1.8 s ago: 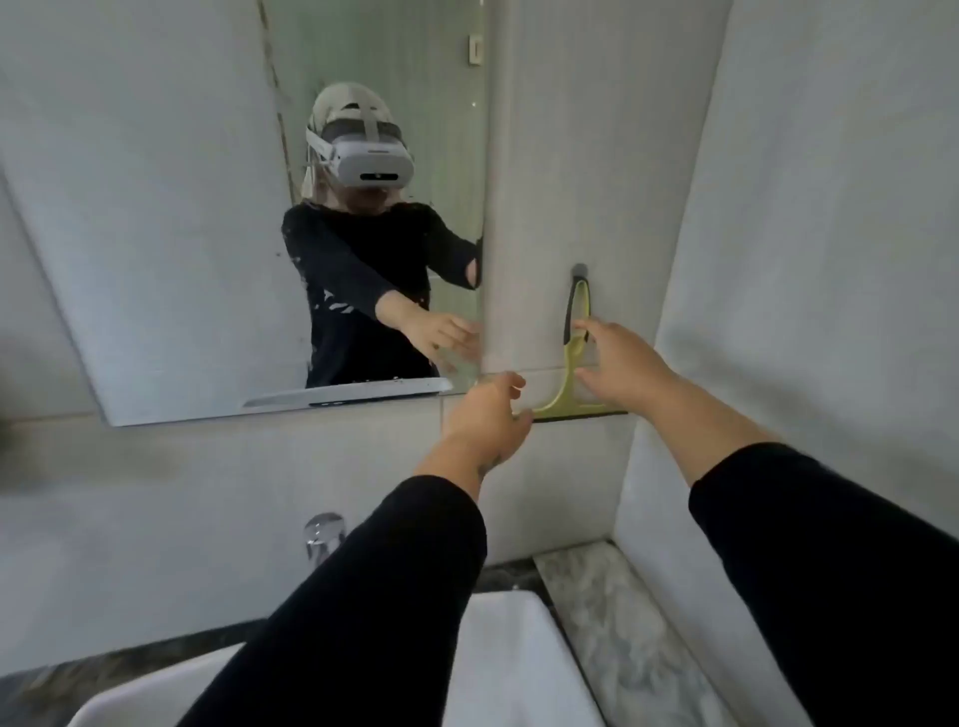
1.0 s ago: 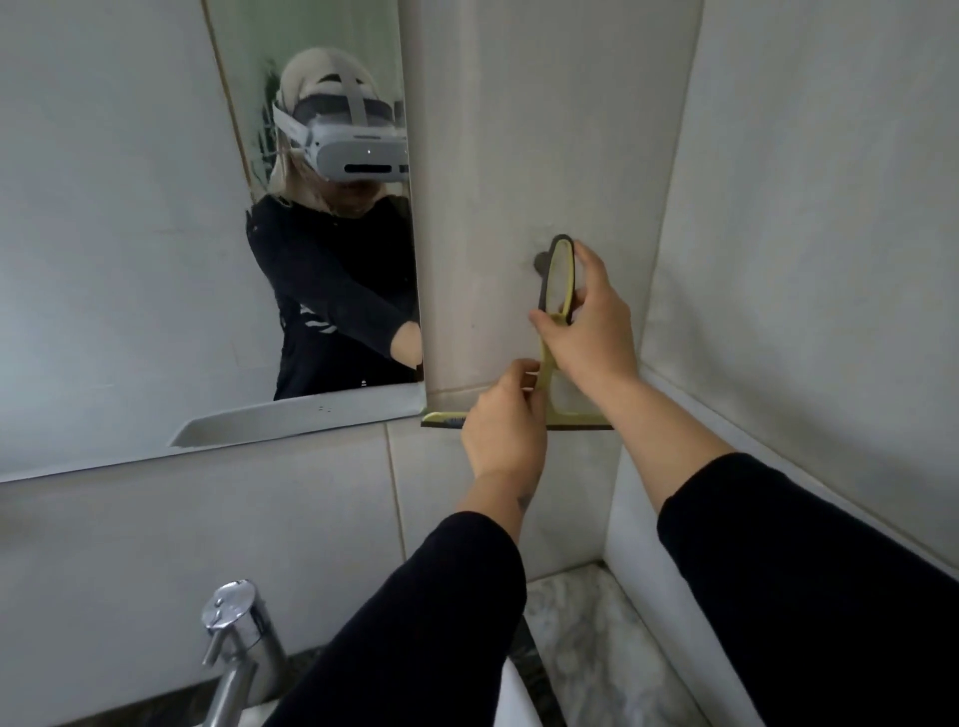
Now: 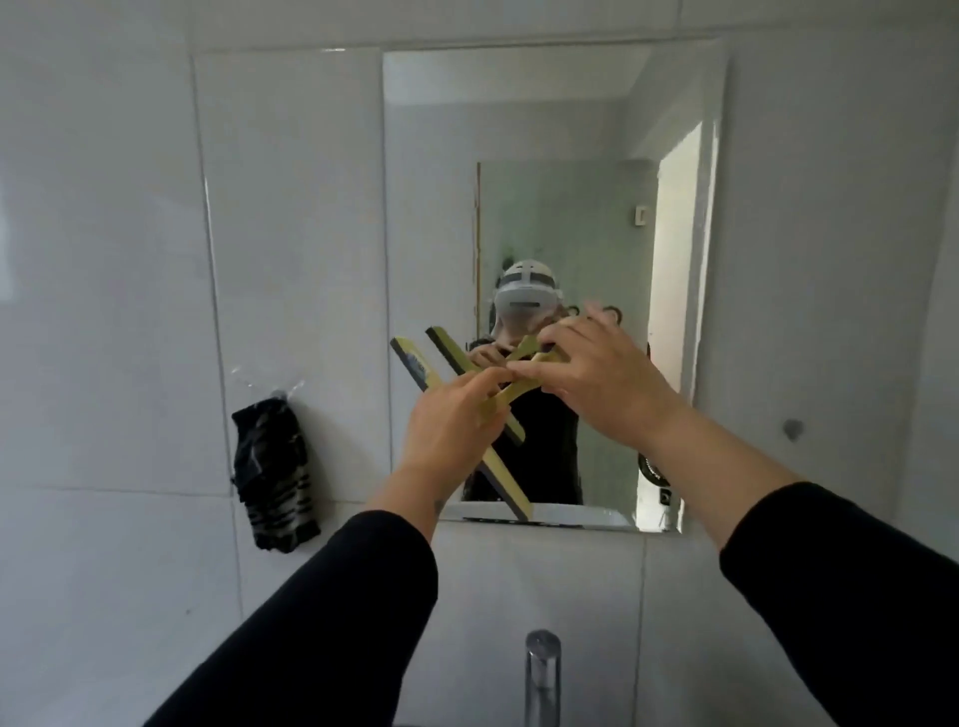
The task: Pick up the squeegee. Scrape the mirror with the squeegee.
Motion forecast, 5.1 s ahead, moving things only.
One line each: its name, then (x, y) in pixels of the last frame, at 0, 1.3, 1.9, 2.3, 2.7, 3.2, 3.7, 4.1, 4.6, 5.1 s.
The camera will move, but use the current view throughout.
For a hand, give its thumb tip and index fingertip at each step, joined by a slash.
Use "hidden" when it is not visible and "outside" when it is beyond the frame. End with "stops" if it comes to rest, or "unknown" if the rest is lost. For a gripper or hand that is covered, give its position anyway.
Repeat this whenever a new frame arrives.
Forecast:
yellow-green squeegee: (509, 393) (418, 102) (445, 109) (473, 122) (525, 125) (574, 127) (701, 134) (714, 137) (698, 177) (621, 181)
left hand: (506, 403)/(514, 374) (456, 264)/(389, 195) (467, 283)/(398, 212) (462, 289)/(398, 216) (466, 285)/(397, 217) (545, 301)/(474, 238) (551, 306)/(474, 238) (560, 307)/(475, 239) (556, 306)/(475, 238) (486, 293)/(433, 225)
right hand: (560, 386)/(520, 361) (457, 113)/(418, 74) (485, 117)/(447, 82) (513, 132)/(476, 97) (566, 135)/(526, 103) (619, 128)/(574, 110) (781, 145)/(704, 114) (762, 142)/(707, 118) (693, 205)/(698, 189) (582, 224)/(597, 220)

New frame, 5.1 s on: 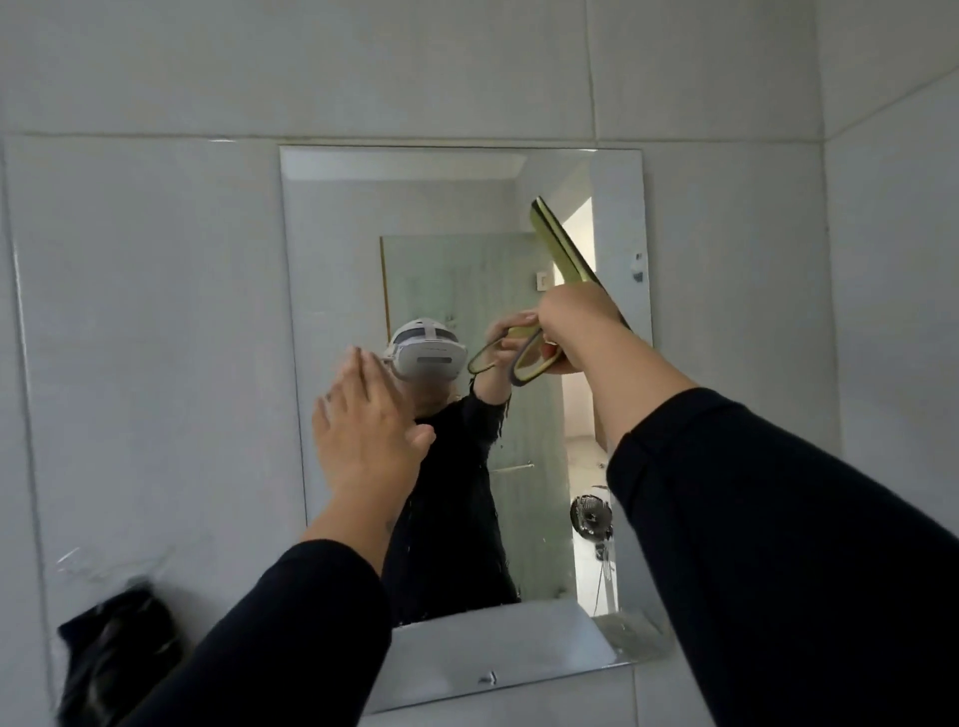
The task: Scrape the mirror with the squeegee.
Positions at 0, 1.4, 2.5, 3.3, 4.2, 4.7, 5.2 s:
yellow-green squeegee: (572, 292) (366, 351) (398, 359) (531, 392) (640, 460) (604, 481) (461, 509)
left hand: (429, 417)/(357, 343) (346, 492)/(274, 404) (387, 478)/(316, 420) (484, 526)/(433, 450) (505, 532)/(451, 448) (409, 578)/(346, 497) (383, 600)/(330, 517)
right hand: (536, 338)/(547, 329) (389, 379)/(347, 319) (397, 363)/(354, 341) (541, 393)/(492, 374) (641, 470)/(636, 433) (613, 478)/(594, 476) (461, 510)/(464, 489)

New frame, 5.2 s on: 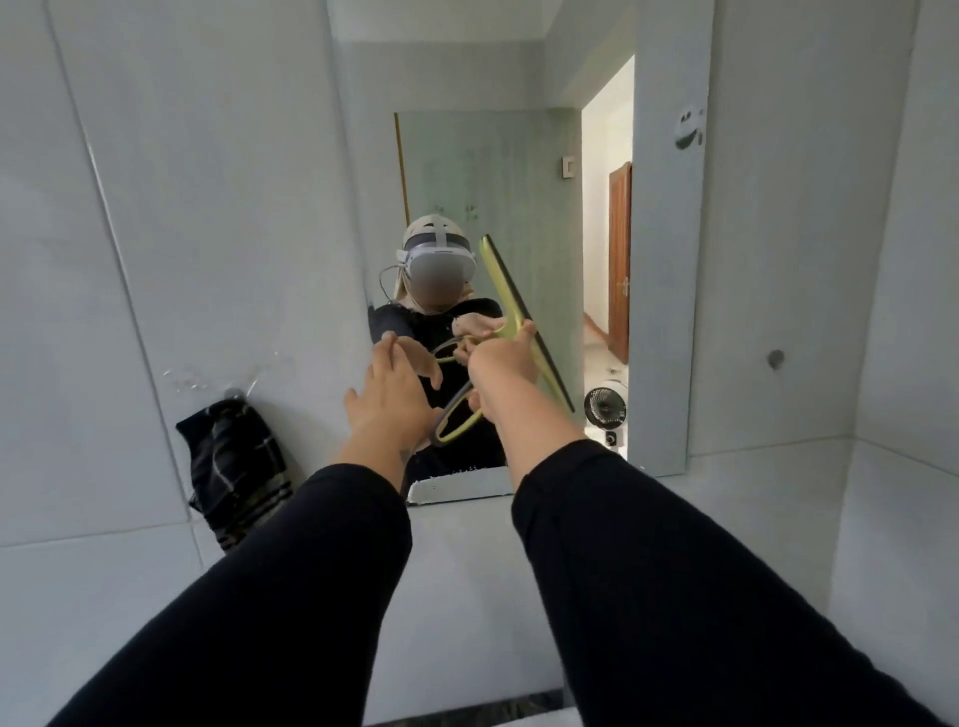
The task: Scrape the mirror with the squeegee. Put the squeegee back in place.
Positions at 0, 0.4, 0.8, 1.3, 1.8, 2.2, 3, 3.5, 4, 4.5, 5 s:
yellow-green squeegee: (509, 339) (459, 347) (411, 368) (424, 373) (498, 399) (578, 404) (737, 460) (692, 462) (546, 507) (409, 548) (461, 599)
left hand: (443, 410)/(392, 344) (399, 447)/(362, 366) (405, 445)/(377, 373) (407, 477)/(390, 477) (438, 464)/(420, 458) (516, 469)/(489, 472) (578, 501)/(561, 517) (529, 505)/(505, 496) (436, 540)/(410, 526) (337, 573)/(316, 572) (411, 570)/(414, 512)
right hand: (511, 335)/(510, 325) (449, 363)/(485, 321) (408, 383)/(416, 338) (455, 384)/(407, 354) (518, 399)/(460, 386) (581, 400)/(524, 389) (718, 462)/(690, 442) (691, 476)/(690, 451) (546, 513)/(548, 486) (417, 558)/(425, 515) (478, 571)/(476, 536)

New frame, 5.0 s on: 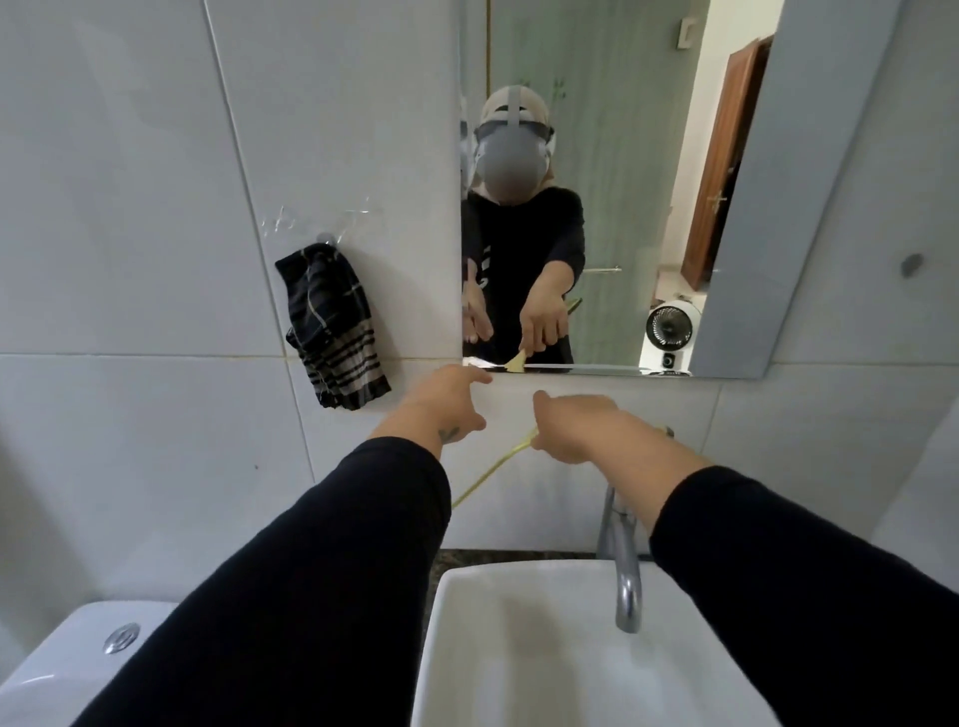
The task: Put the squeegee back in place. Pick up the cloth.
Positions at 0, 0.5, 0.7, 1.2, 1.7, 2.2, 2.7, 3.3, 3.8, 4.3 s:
yellow-green squeegee: (533, 439) (790, 349) (911, 321) outside (925, 358) (911, 374) (907, 373) (941, 275) stops
left hand: (482, 419)/(487, 372) (715, 371)/(723, 342) (807, 330)/(814, 333) (897, 377)/(901, 381) (850, 394)/(857, 410) (820, 410)/(857, 396) (819, 406)/(848, 390) (666, 358)/(675, 354) (343, 327)/(345, 302) (349, 327)/(297, 281)
right hand: (543, 429)/(543, 402) (767, 348)/(746, 339) (883, 311)/(848, 304) outside (900, 323)/(935, 267) (888, 347)/(918, 292) (879, 349)/(918, 289) (718, 344)/(698, 320) (397, 302)/(388, 289) (348, 272)/(324, 260)

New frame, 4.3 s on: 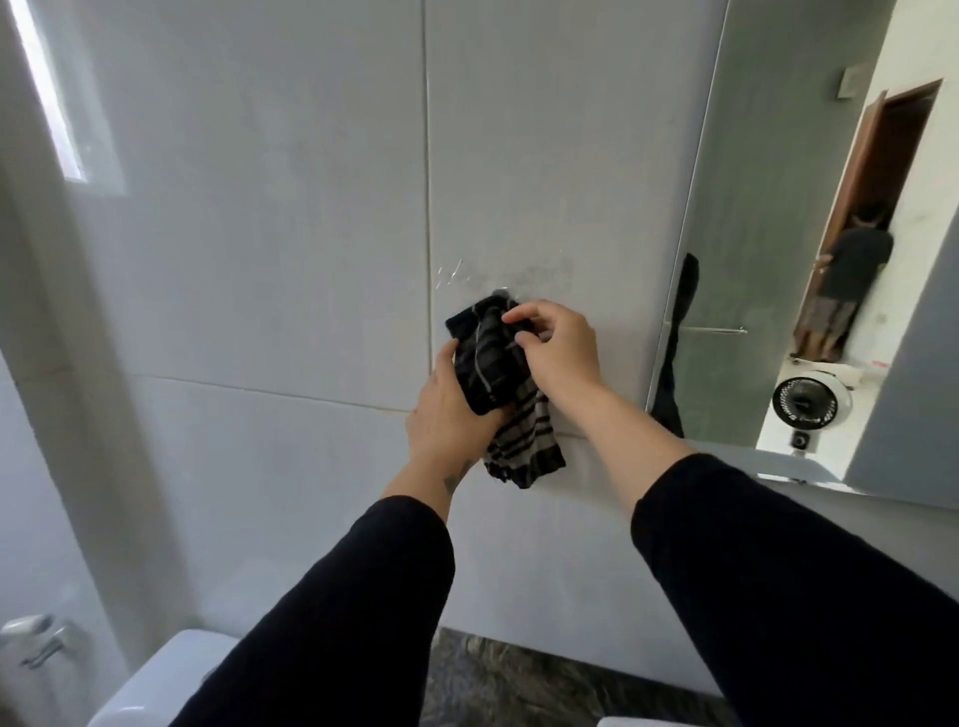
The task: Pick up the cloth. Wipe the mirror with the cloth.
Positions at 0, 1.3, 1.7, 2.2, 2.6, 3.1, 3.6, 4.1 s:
dark striped cloth: (503, 387) outside outside outside outside outside outside outside
left hand: (518, 397)/(464, 339) (911, 282)/(860, 242) outside outside outside outside (870, 1)/outside outside
right hand: (523, 335)/(501, 320) outside outside outside outside outside outside outside

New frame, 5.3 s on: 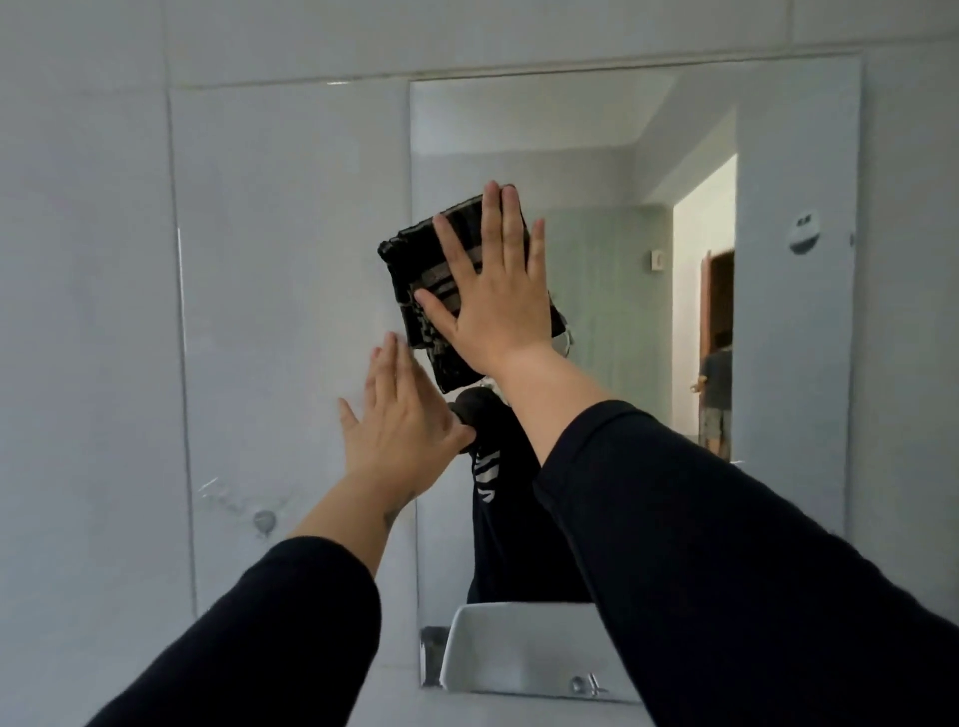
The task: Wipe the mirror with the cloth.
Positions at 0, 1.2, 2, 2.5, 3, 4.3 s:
dark striped cloth: (462, 285) (730, 405) (730, 508) (469, 481) (444, 550) (766, 660)
left hand: (472, 413)/(394, 332) (491, 477)/(395, 404) (484, 489)/(404, 411) (408, 557)/(350, 462) (405, 616)/(360, 507) (532, 671)/(468, 567)
right hand: (422, 289)/(448, 212) (696, 397)/(746, 328) (692, 491)/(748, 438) (429, 490)/(449, 412) (416, 572)/(419, 490) (735, 642)/(801, 590)

